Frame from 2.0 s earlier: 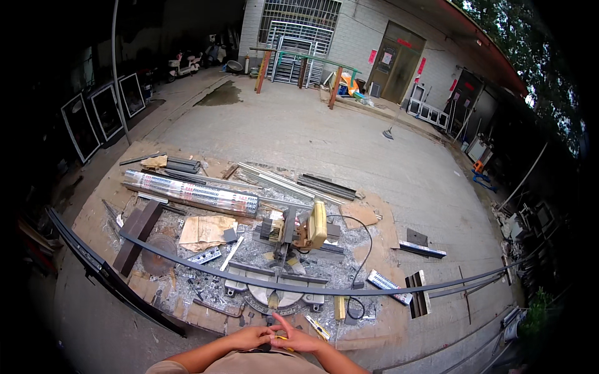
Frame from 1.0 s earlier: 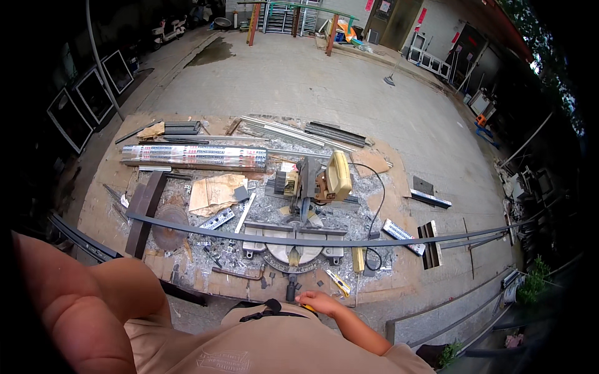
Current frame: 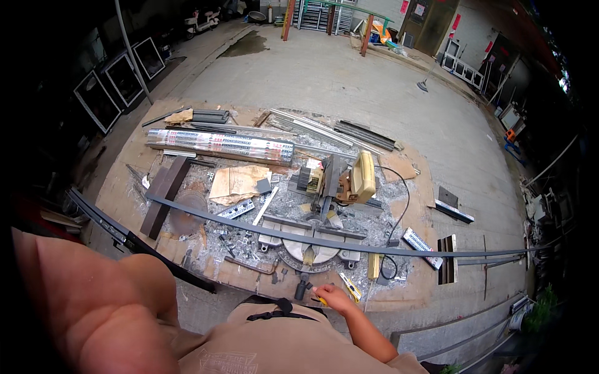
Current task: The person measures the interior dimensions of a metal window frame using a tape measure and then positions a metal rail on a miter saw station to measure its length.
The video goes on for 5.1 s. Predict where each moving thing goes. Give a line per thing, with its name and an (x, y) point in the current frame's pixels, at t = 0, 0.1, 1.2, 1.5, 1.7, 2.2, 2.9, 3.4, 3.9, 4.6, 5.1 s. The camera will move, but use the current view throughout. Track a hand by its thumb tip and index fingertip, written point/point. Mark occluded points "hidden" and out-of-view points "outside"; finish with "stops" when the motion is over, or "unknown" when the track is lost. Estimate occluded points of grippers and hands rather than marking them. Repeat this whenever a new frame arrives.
yellow tape measure: (321, 300) (321, 291) (333, 265) (329, 257) (303, 244) (293, 235) (289, 233) (301, 236) (335, 245) (345, 243) (373, 244)
long gray metal rail: (333, 244) (333, 244) (333, 244) (333, 244) (333, 244) (277, 234) (280, 233) (287, 235) (314, 241) (314, 244) (324, 245)
right hand: (314, 287)/(316, 291) (315, 280)/(314, 283) (344, 269)/(348, 272) (341, 261)/(346, 264) (303, 244)/(311, 247) (285, 233)/(295, 236) (287, 233)/(296, 234) (295, 237)/(305, 235) (328, 247)/(339, 246) (339, 249)/(352, 245) (371, 253)/(379, 249)

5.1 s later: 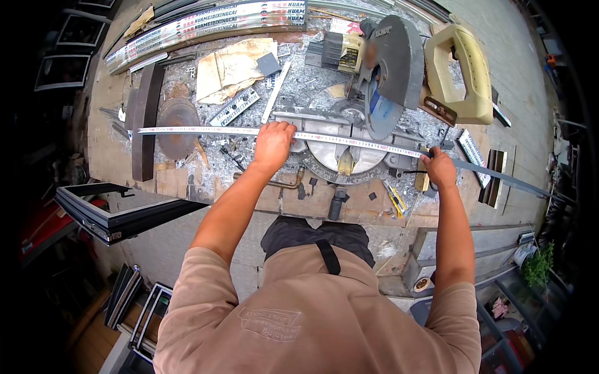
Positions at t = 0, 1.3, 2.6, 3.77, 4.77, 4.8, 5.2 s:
yellow tape measure: (431, 153) (394, 153) (377, 143) (383, 143) (376, 143) stops
long gray metal rail: (365, 145) (351, 138) (350, 137) (345, 137) (348, 139) (346, 139) (339, 137)
left hand: (292, 141)/(293, 133) (303, 135)/(305, 134) (305, 137)/(306, 131) (266, 176)/(264, 172) (390, 214)/(389, 206) (392, 213)/(391, 206) (396, 209)/(394, 197)
right hand: (423, 158)/(432, 153) (388, 151)/(394, 151) (368, 140)/(381, 140) (370, 141)/(387, 144) (367, 140)/(380, 141) stops

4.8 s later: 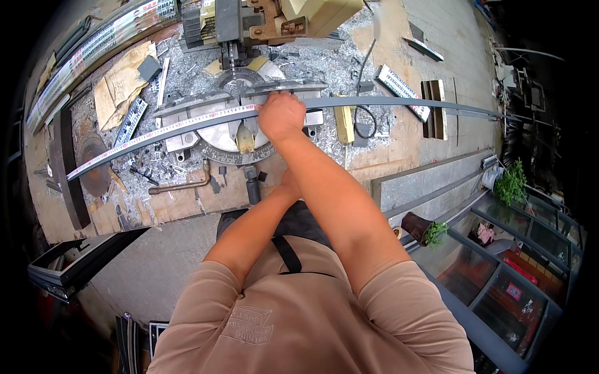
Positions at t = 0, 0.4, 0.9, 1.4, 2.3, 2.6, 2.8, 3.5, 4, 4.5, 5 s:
long gray metal rail: (245, 114) (235, 116) (233, 116) (238, 116) stops
yellow utility knife: hidden hidden (250, 189) (208, 187) (201, 171) (200, 175) (201, 174) (205, 167) stops
left hand: (321, 174)/(318, 166) (324, 169)/(319, 156) (264, 186)/(258, 184) (224, 191)/(207, 168) (199, 144)/(209, 148) (197, 145)/(207, 145) (198, 144)/(208, 144) (202, 136)/(213, 136) stops
right hand: (258, 107)/(274, 102) (259, 108)/(275, 103) (259, 106)/(277, 99) (264, 105)/(281, 103) (264, 109)/(281, 106) (264, 110)/(282, 106) (262, 109)/(280, 103) (266, 110)/(290, 105) (266, 110)/(288, 107) stops

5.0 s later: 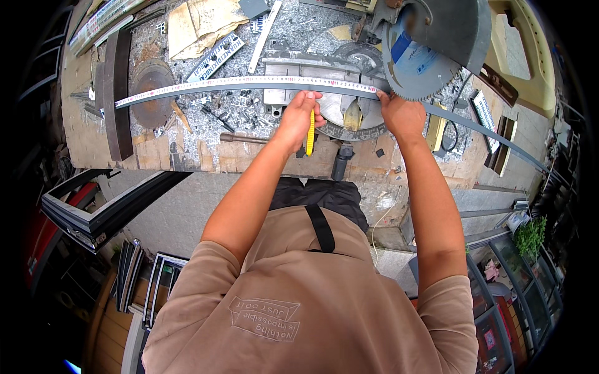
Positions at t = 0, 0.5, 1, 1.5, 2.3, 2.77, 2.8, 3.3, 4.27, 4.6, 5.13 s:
yellow utility knife: (310, 129) (308, 129) (308, 130) (310, 130) (310, 131) (310, 131) (310, 131) (308, 133) (268, 139) (246, 155) (242, 149)
left hand: (313, 95)/(321, 98) (312, 95)/(321, 99) (311, 95)/(321, 100) (312, 95)/(321, 99) (312, 92)/(320, 99) (312, 93)/(321, 97) (312, 93)/(321, 97) (312, 95)/(322, 97) (306, 120)/(299, 93) (284, 155)/(282, 148) (248, 155)/(254, 147)

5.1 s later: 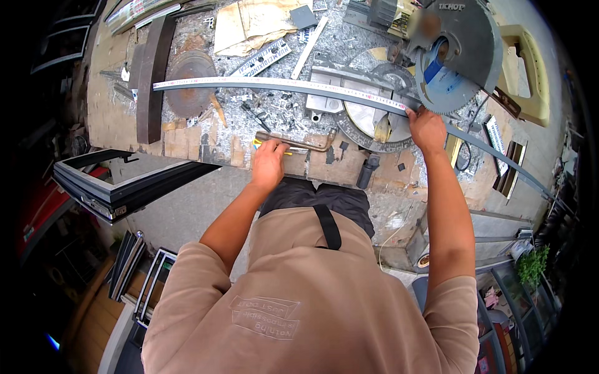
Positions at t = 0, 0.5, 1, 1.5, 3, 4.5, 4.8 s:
yellow tape measure: (419, 112) (404, 126) (396, 194) (408, 191) (371, 117) (401, 164) (401, 164)
long gray metal rail: (379, 106) (383, 103) (383, 103) (383, 103) (334, 97) (353, 103) (360, 101)
left hand: (280, 156)/(287, 149) (267, 192)/(267, 186) (288, 217)/(285, 210) (419, 270)/(432, 236) (236, 75)/(247, 76) (287, 99)/(308, 104) (286, 100)/(307, 106)
right hand: (410, 111)/(419, 117) (395, 136)/(404, 141) (398, 191)/(396, 194) (410, 189)/(408, 196) (337, 137)/(338, 109) unknown

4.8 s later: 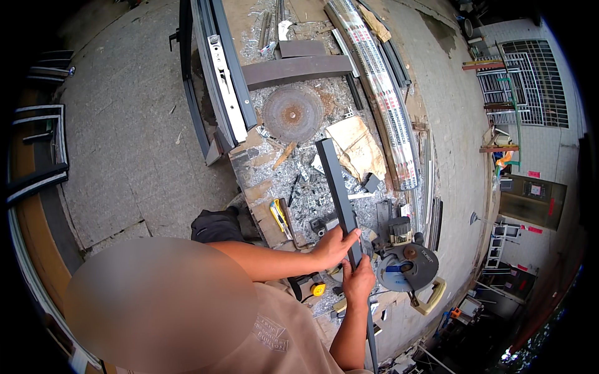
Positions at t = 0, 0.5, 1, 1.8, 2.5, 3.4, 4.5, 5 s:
left hand: (357, 232)/(354, 240) (346, 254)/(340, 251) (343, 242)/(345, 235) (322, 182)/(323, 182) (323, 166)/(327, 163) (327, 182)/(330, 177) (336, 202)/(336, 199) (339, 200)/(337, 201)
right hand: (346, 261)/(359, 257) (349, 258)/(360, 254) (343, 254)/(353, 251) (317, 269)/(334, 263) (330, 270)/(335, 271) (351, 264)/(341, 260) (360, 274)/(353, 271) (363, 275)/(356, 272)

